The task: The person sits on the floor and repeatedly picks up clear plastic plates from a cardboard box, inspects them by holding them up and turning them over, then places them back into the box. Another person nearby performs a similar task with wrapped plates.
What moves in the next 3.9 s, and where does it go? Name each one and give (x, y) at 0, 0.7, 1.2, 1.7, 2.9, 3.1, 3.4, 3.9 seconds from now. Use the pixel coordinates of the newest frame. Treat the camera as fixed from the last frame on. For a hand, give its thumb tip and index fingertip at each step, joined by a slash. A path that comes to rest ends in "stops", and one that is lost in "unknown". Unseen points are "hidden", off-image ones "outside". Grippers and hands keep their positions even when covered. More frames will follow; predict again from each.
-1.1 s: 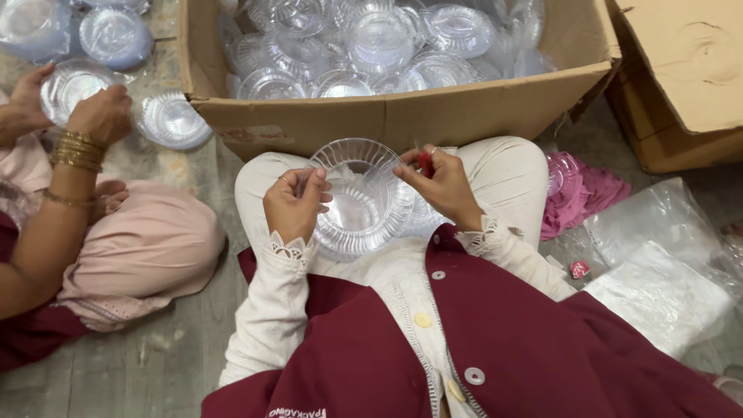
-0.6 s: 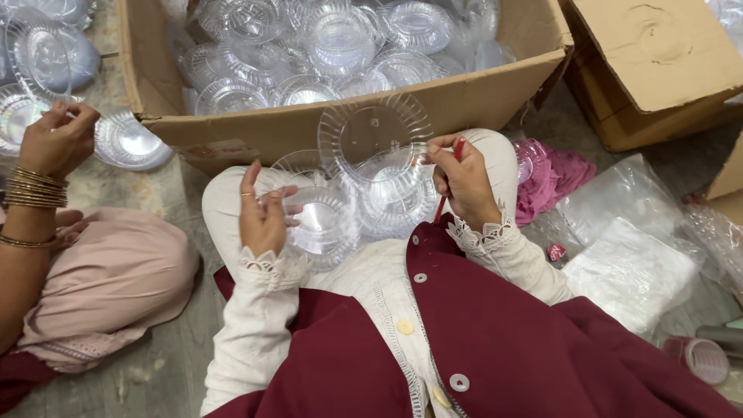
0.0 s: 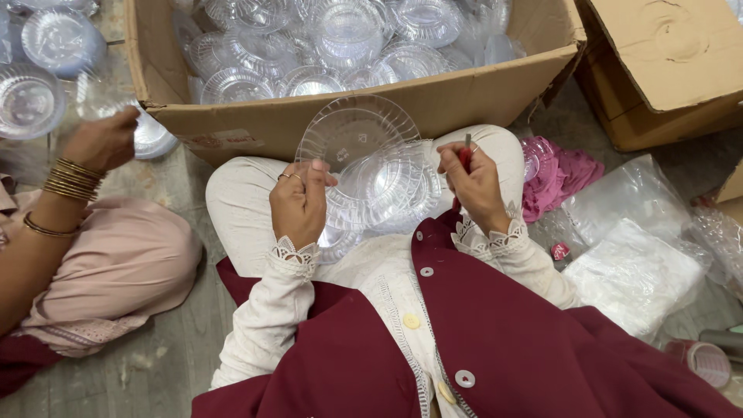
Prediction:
clear ribbed plastic plate: (358, 152) (284, 160) (370, 165) (386, 201) (295, 204) (284, 184) (311, 178) (317, 165)
clear ribbed plastic plate: hidden (419, 133) hidden hidden (388, 190) stops
red-handled cutter: (464, 165) (488, 170) (448, 165) (444, 167) (473, 148) (391, 157) (387, 173) (431, 148)
left hand: (319, 162)/(330, 178) (264, 178)/(253, 152) (315, 169)/(325, 154) (363, 181)/(365, 172) (253, 186)/(253, 187) (234, 184)/(238, 186) (250, 183)/(258, 180) (293, 197)/(301, 185)
right hand: (449, 150)/(441, 150) (468, 151)/(468, 154) (423, 160)/(418, 159) (416, 162)/(420, 171) (454, 144)/(459, 138) (373, 162)/(372, 157) (361, 164)/(361, 168) (428, 147)/(411, 139)

